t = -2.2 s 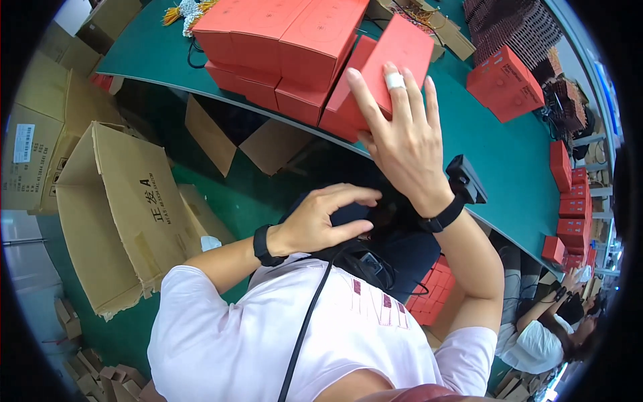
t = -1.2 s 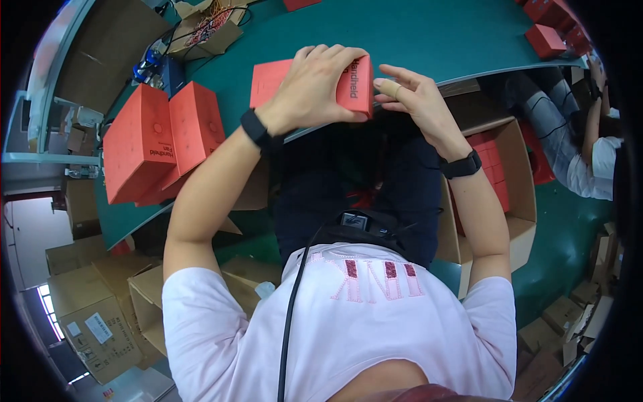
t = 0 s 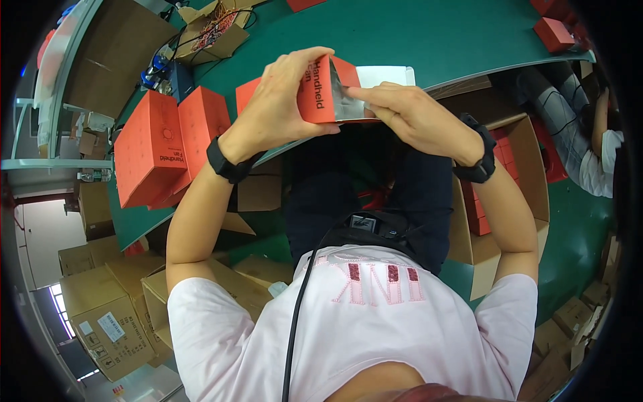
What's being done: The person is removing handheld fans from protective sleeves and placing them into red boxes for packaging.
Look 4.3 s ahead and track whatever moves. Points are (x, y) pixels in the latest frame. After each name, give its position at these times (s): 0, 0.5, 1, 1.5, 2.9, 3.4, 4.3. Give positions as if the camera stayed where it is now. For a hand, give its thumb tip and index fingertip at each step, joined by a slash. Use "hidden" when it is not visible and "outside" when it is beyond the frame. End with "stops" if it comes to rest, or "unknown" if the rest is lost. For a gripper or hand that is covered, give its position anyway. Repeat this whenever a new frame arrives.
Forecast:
red handheld fan box: (299, 94) (301, 95) (283, 82) (281, 85) (246, 106) stops
white protective sleeve: hidden hidden (359, 52) (355, 36) (304, 69) (309, 46) (366, 44)
gray handheld fan: hidden hidden hidden hidden (374, 139) (363, 114) hidden
clear plastic tray: (344, 95) (355, 82) (366, 59) stops
left hand: (331, 127)/(329, 52) (333, 131)/(341, 59) (334, 93)/(321, 39) (364, 72)/(328, 21) (231, 36)/(257, 17) (255, 30)/(284, 14) (372, 67)/(383, 53)
right hand: (379, 115)/(350, 93) (357, 92)/(347, 80) (397, 32)/(388, 21) (350, 15)/(352, 10) (363, 115)/(349, 115) (375, 125)/(354, 99) (400, 108)/(410, 71)

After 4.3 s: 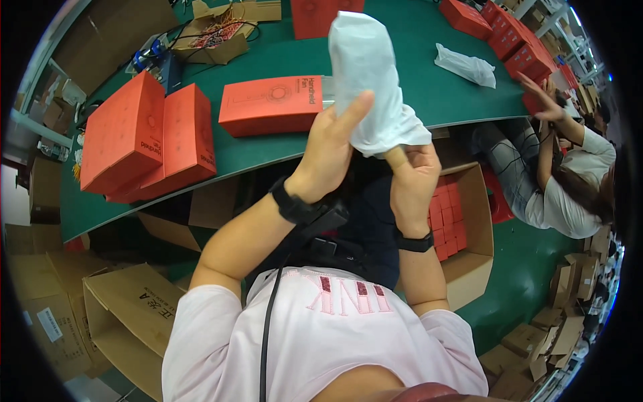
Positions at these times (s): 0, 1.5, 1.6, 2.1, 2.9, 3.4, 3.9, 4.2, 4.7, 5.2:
red handheld fan box: (273, 105) (280, 105) (280, 106) (291, 92) (326, 52) (332, 72) (325, 73) (359, 61) (386, 1) outside
white protective sleeve: (372, 85) (358, 96) (357, 96) (360, 102) (333, 30) hidden hidden hidden hidden hidden
clear plastic tray: (328, 90) (328, 90) (357, 108) (364, 113) (363, 29) hidden hidden hidden hidden hidden
left hand: (378, 105)/(383, 96) (295, 135)/(290, 77) (297, 133)/(293, 78) unknown
right hand: (387, 144)/(400, 116) (379, 108)/(360, 87) (359, 101)/(354, 85) (373, 82)/(376, 77) (408, 74)/(397, 25) (359, 76)/(367, 29) (339, 89)/(332, 55) (380, 47)/(393, 7) outside (469, 83)/(465, 64)

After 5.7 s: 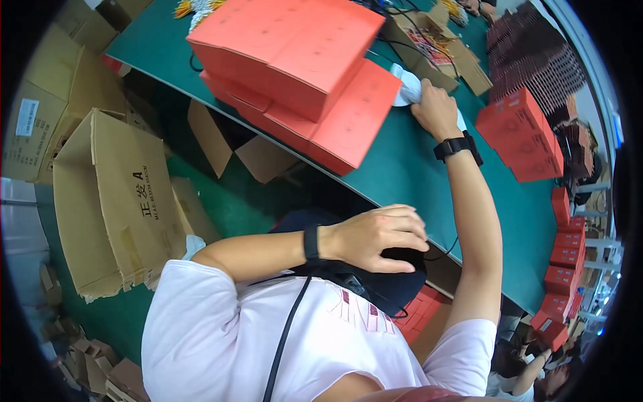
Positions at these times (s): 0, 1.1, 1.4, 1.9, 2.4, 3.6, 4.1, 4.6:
red handheld fan box: (332, 58) (335, 66) (442, 99) (444, 193) (439, 227) (408, 227) (424, 232) (444, 205)
fan wrapped in white sleeve: (406, 86) (419, 86) stops
left hand: (407, 268)/(423, 248) (263, 141)/(248, 90) (375, 197)/(365, 126) (441, 226)/(489, 214) (441, 279)/(487, 263) (406, 267)/(451, 272) (418, 261)/(467, 257) (430, 250)/(490, 219)
right hand: (421, 104)/(426, 92) (305, 135)/(282, 86) (461, 165)/(524, 146) (472, 268)/(472, 255) (464, 271)/(475, 252) (425, 283)/(442, 252) (458, 289)/(473, 275) (463, 284)/(463, 270)

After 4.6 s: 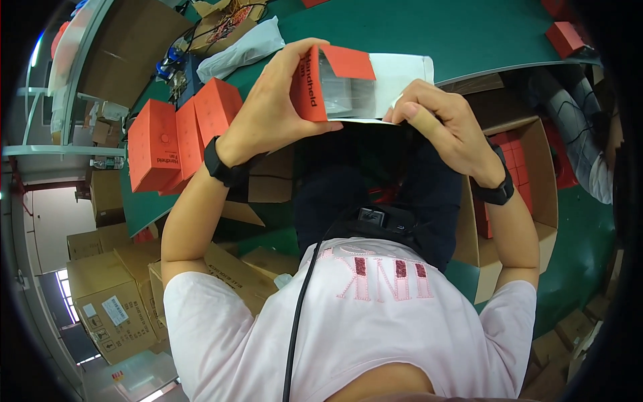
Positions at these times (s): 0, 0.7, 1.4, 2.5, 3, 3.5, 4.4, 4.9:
red handheld fan box: (306, 88) (314, 81) (286, 84) (256, 112) stops
white protective sleeve: hidden (363, 72) (389, 41) (329, 48) (356, 56) (357, 57) (389, 31) (380, 58)
gray handheld fan: hidden hidden hidden hidden (400, 129) (395, 121) (455, 130) hidden
clear plastic tray: (342, 92) (370, 56) (385, 53) stops
left hand: (337, 126)/(329, 46) (337, 107)/(342, 45) (383, 62)/(355, 23) (259, 22)/(301, 6) (280, 29)/(327, 12) (301, 16)/(329, 3) (382, 54)/(374, 20) (372, 50)/(398, 41)
right hand: (404, 112)/(389, 100) (385, 65)/(386, 60) (390, 18)/(393, 18) (376, 94)/(367, 86) (399, 113)/(381, 116) (400, 131)/(382, 94) (478, 94)/(439, 86) (491, 119)/(533, 73)

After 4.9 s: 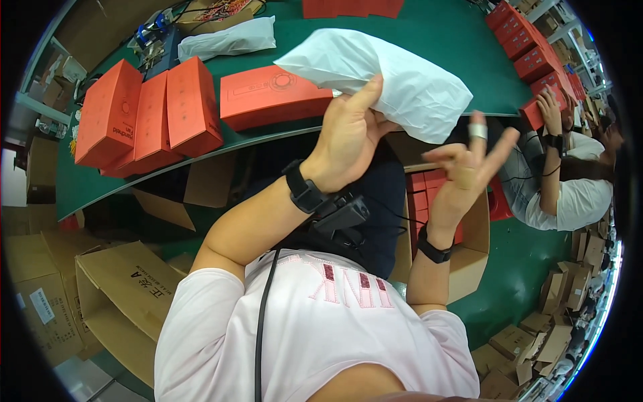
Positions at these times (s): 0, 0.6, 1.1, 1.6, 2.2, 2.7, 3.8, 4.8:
red handheld fan box: (276, 96) (276, 96) (275, 92) (277, 95) (376, 24) (366, 43) outside hidden
red handheld fan box: (194, 106) (194, 106) (194, 106) (194, 106) (194, 106) (194, 106) (194, 106) (231, 92)
white protective sleeve: (380, 82) (413, 233) (382, 77) (352, 87) (381, 17) hidden hidden hidden
clear plastic tray: (401, 80) (401, 80) (401, 80) (346, 73) outside hidden hidden hidden
left hand: (379, 74)/(398, 72) (371, 208)/(404, 191) (318, 122)/(316, 52) (319, 119)/(320, 59) (396, 81)/outside (396, 77)/(375, 24) (268, 169)/(263, 149) (252, 198)/(194, 165)
right hand: (463, 150)/(499, 122) (408, 203)/(385, 193) (412, 93)/(395, 68) (355, 63)/(353, 45) (430, 82)/(413, 27) (381, 55)/(392, 7) outside (252, 96)/(245, 62)

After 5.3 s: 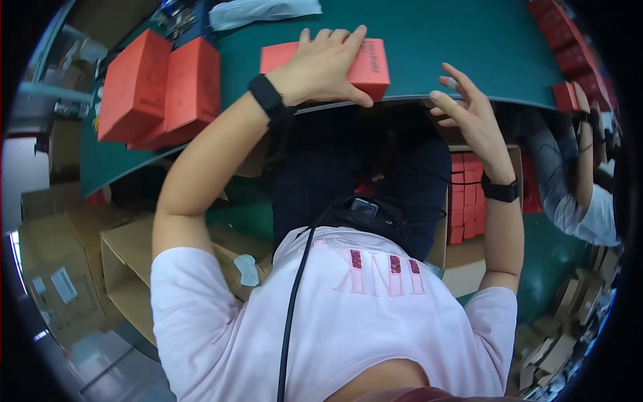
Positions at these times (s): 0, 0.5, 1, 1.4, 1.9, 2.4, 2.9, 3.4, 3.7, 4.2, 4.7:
red handheld fan box: (327, 70) (335, 90) (323, 106) (328, 109) (331, 118) (329, 125) (327, 188) (326, 202) (321, 190) (337, 191) (337, 196)
left hand: (363, 98)/(361, 29) (371, 120)/(387, 56) (356, 133)/(390, 88) (358, 143)/(393, 96) (354, 153)/(388, 111) (350, 162)/(385, 114) (346, 229)/(369, 175) (337, 238)/(361, 180) (342, 223)/(365, 171) (348, 227)/(361, 159) (346, 229)/(361, 169)
right hand: (432, 92)/(442, 65) (395, 104)/(402, 67) (386, 130)/(390, 89) (381, 135)/(392, 95) (384, 149)/(388, 107) (378, 152)/(384, 116) (372, 213)/(368, 170) (369, 213)/(368, 180) (368, 204)/(369, 172) (367, 193)/(375, 163) (368, 199)/(374, 178)

